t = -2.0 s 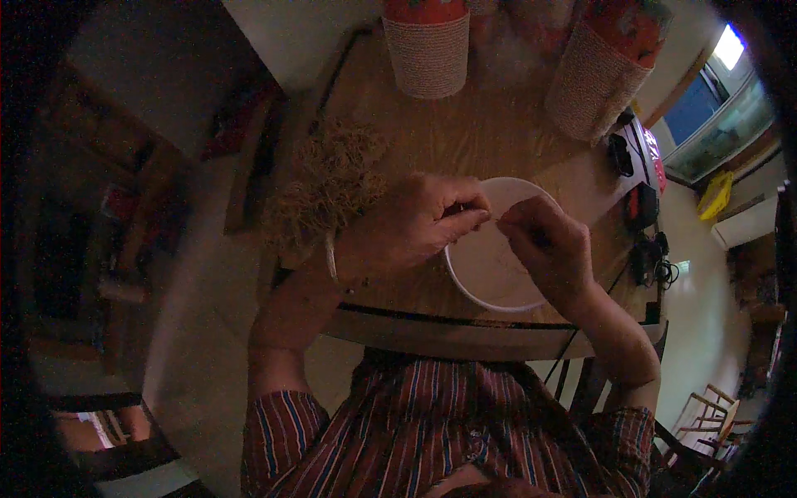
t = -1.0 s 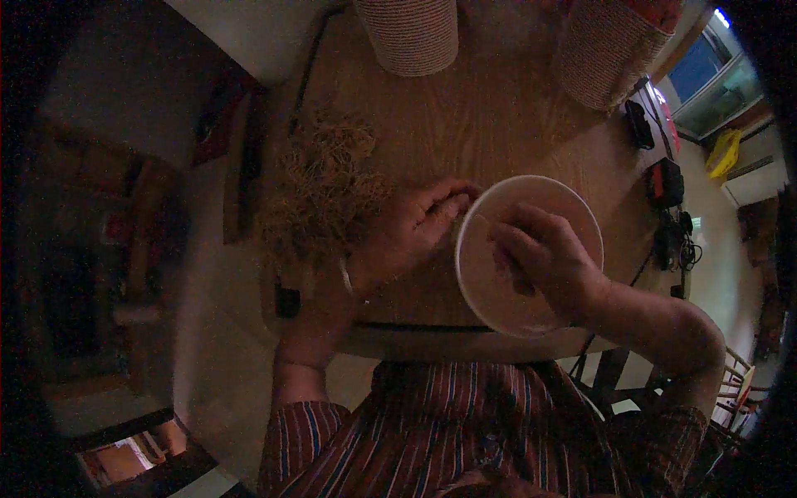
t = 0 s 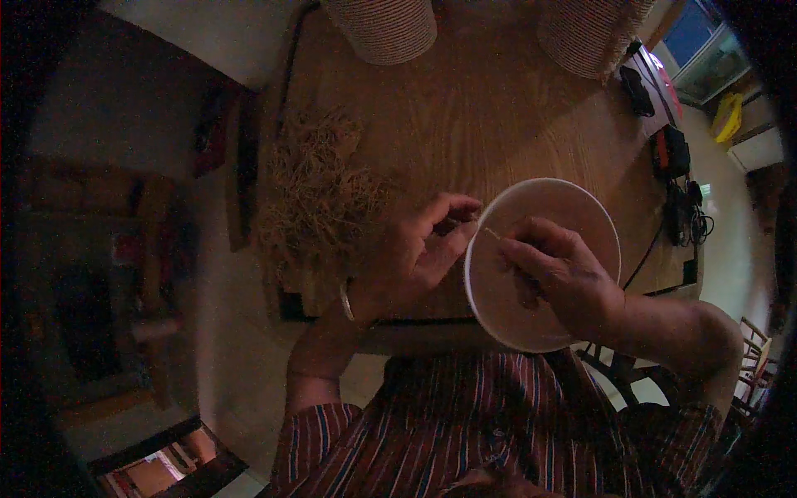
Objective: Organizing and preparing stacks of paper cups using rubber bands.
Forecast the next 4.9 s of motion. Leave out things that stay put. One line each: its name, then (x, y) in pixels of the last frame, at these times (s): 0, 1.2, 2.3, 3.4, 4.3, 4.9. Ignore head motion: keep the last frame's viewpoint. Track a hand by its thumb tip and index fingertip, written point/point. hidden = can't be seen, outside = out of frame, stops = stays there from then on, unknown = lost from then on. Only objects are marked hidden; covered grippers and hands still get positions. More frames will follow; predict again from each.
large paper cup with white interior: (542, 265) (542, 268) (541, 271) (550, 260) (561, 235) (567, 227)
left hand: (473, 229)/(474, 210) (472, 235)/(475, 219) (464, 237)/(472, 221) (508, 220)/(511, 201) (534, 192)/(537, 183) (524, 199)/(527, 193)
right hand: (509, 243)/(506, 261) (504, 244)/(503, 258) (497, 238)/(493, 248) (503, 233)/(498, 232) (540, 231)/(511, 192) (516, 244)/(505, 220)

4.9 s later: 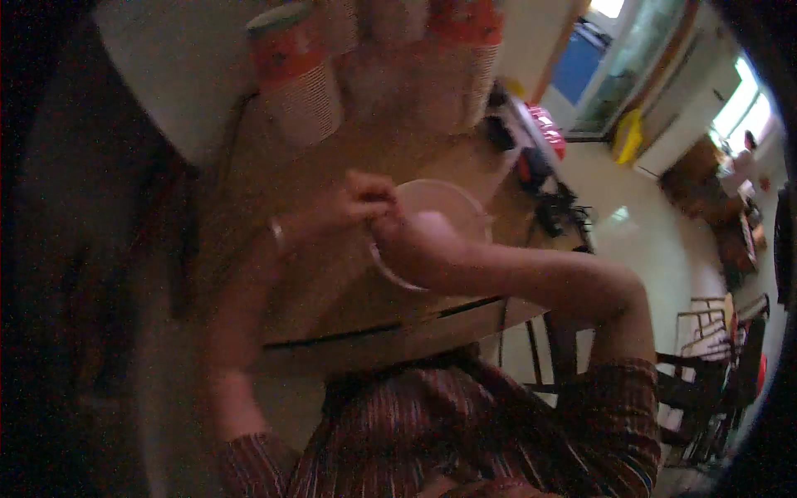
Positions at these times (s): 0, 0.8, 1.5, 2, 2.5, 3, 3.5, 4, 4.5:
thin tan band: hidden hidden hidden (398, 250) (385, 244) (385, 243) stops
left hand: (389, 215)/(393, 213) (388, 273)/(395, 259) (402, 270)/(403, 262) (390, 264)/(387, 253) (383, 258)/(377, 251) (380, 257)/(375, 249) (385, 243)/(381, 233) stops
right hand: (395, 259)/(384, 242) (392, 238)/(387, 246) (410, 224)/(393, 231) (398, 243)/(394, 249) (394, 245)/(395, 248) (396, 243)/(393, 244) (392, 237)/(397, 237) (395, 240)/(396, 234) (392, 244)/(395, 242)

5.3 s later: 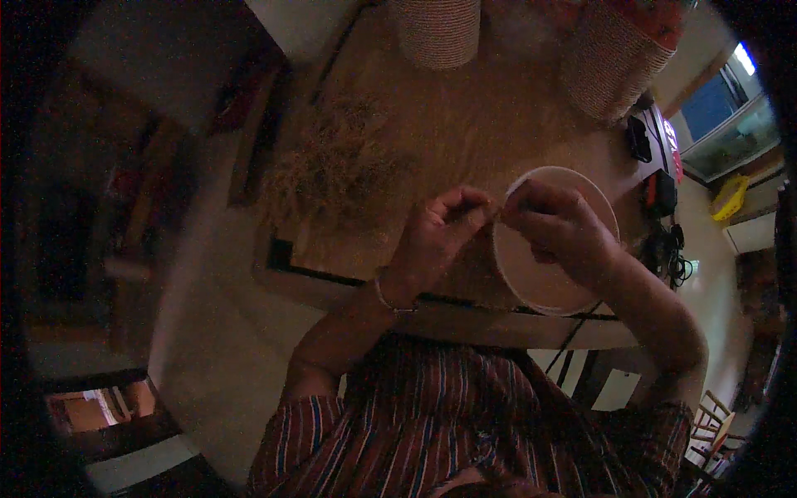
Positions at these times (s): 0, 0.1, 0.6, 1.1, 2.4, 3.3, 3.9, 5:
thin tan band: (496, 212) (499, 210) (508, 204) (510, 204) (499, 211) (499, 211) (505, 208) (509, 213)
left hand: (484, 211)/(488, 205) (488, 209)/(491, 203) (496, 203)/(500, 201) (500, 207)/(501, 203) (491, 215)/(485, 210) (489, 218)/(486, 209) (492, 218)/(486, 208) (498, 219)/(493, 209)

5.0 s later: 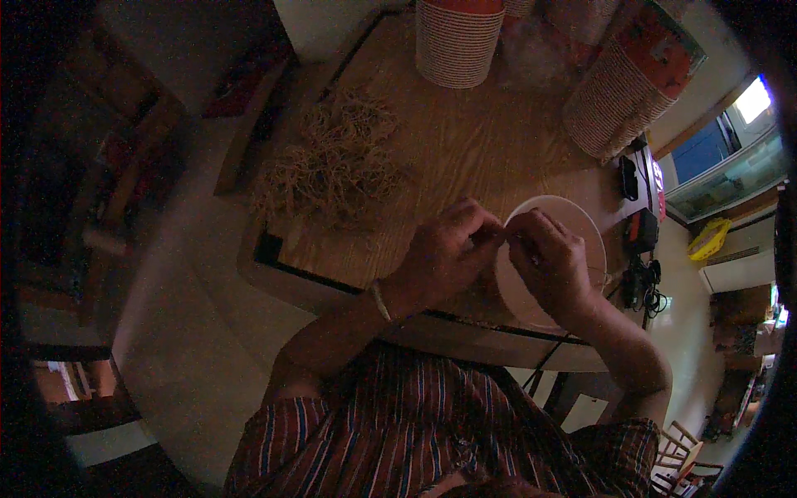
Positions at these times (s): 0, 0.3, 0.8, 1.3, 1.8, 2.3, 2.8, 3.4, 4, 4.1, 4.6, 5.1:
large paper cup with white interior: (549, 263) (549, 262) (549, 263) (550, 263) (551, 262) (552, 262) (552, 262) (552, 263) (558, 241) stops
left hand: (497, 240)/(493, 230) (497, 239)/(496, 228) (496, 241)/(494, 229) (498, 240)/(494, 231) (499, 237)/(496, 232) (498, 238)/(498, 232) (499, 236)/(500, 232) (501, 240)/(498, 234) (501, 245)/(502, 238) (502, 247)/(503, 238) (509, 257)/(510, 234) (511, 251)/(509, 237)
right hand: (516, 240)/(515, 233) (513, 249)/(512, 234) (512, 246)/(512, 233) (521, 238)/(519, 228) (522, 242)/(519, 235) (521, 246)/(518, 235) (520, 248)/(516, 237) (519, 247)/(517, 241) (519, 252)/(519, 250) (524, 251)/(521, 253) (531, 245)/(527, 245) (532, 240)/(533, 241)

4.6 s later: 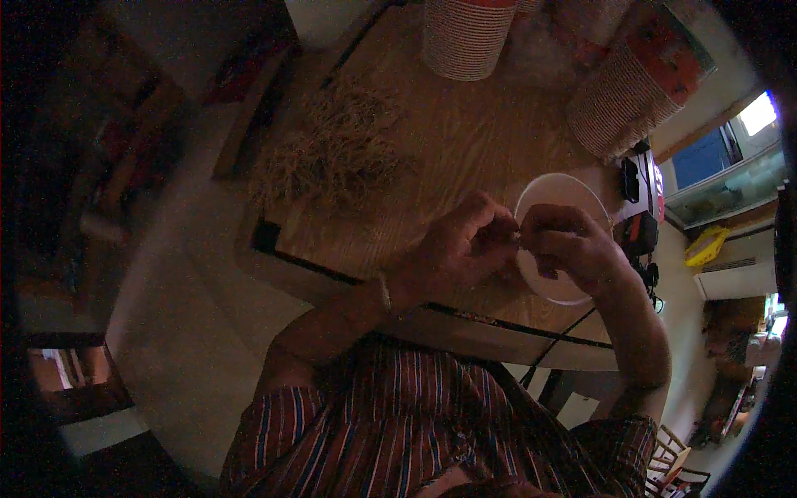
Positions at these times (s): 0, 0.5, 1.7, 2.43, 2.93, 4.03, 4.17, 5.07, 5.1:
thin tan band: (518, 235) (523, 236) (526, 235) (523, 241) (523, 244) (518, 248) (520, 248) (528, 247) (530, 247)
left hand: (511, 253)/(512, 230) (512, 248)/(511, 233) (513, 249)/(511, 236) (507, 254)/(509, 236) (505, 257)/(509, 241) (503, 264)/(503, 242) (504, 266)/(505, 245) (512, 266)/(516, 253) (510, 266)/(513, 253)
right hand: (533, 242)/(529, 242) (535, 237)/(535, 238) (537, 239)/(532, 230) (537, 242)/(537, 239) (536, 246)/(540, 243) (536, 249)/(535, 246) (536, 250)/(536, 247) (544, 261)/(537, 250) (546, 260)/(540, 249)

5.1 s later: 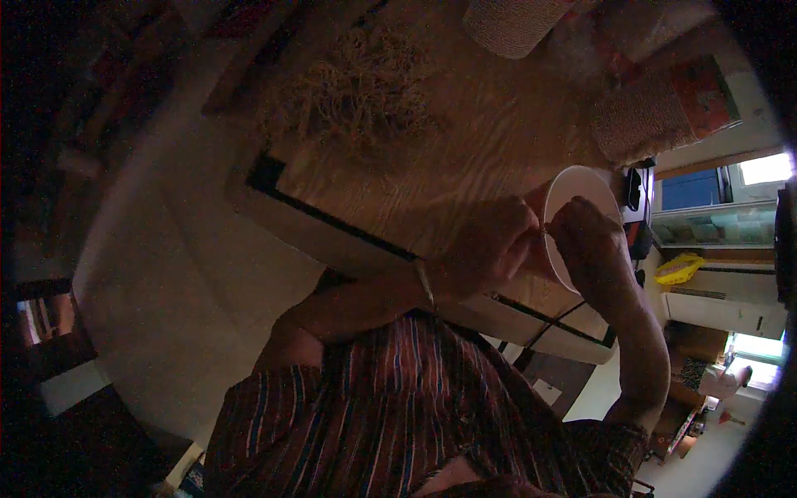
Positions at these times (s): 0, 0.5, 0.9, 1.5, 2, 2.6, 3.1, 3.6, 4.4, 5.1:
large paper cup with white interior: (579, 230) (572, 228) (569, 229) (575, 226) (571, 238) (573, 216) (567, 263) (565, 275) (557, 279) (557, 285)
thin tan band: (544, 228) (540, 233) (548, 232) (559, 230) (553, 210) (568, 166) (579, 228) (571, 243) (570, 233) (576, 240)
left hand: (521, 244)/(528, 232) (533, 243)/(533, 223) (524, 239)/(527, 229) (531, 244)/(537, 232) (527, 223)/(529, 211) (531, 176)/(530, 167) (517, 271)/(520, 259) (513, 286)/(518, 274) (509, 278)/(513, 262) (501, 309)/(514, 287)
right hand: (558, 243)/(555, 232) (547, 228)/(553, 229) (570, 224)/(559, 212) (587, 221)/(578, 207) (584, 195)/(577, 185) (591, 157)/(591, 150) (596, 195)/(597, 189) (598, 194)/(598, 189) (613, 188)/(608, 177) (609, 189)/(608, 180)

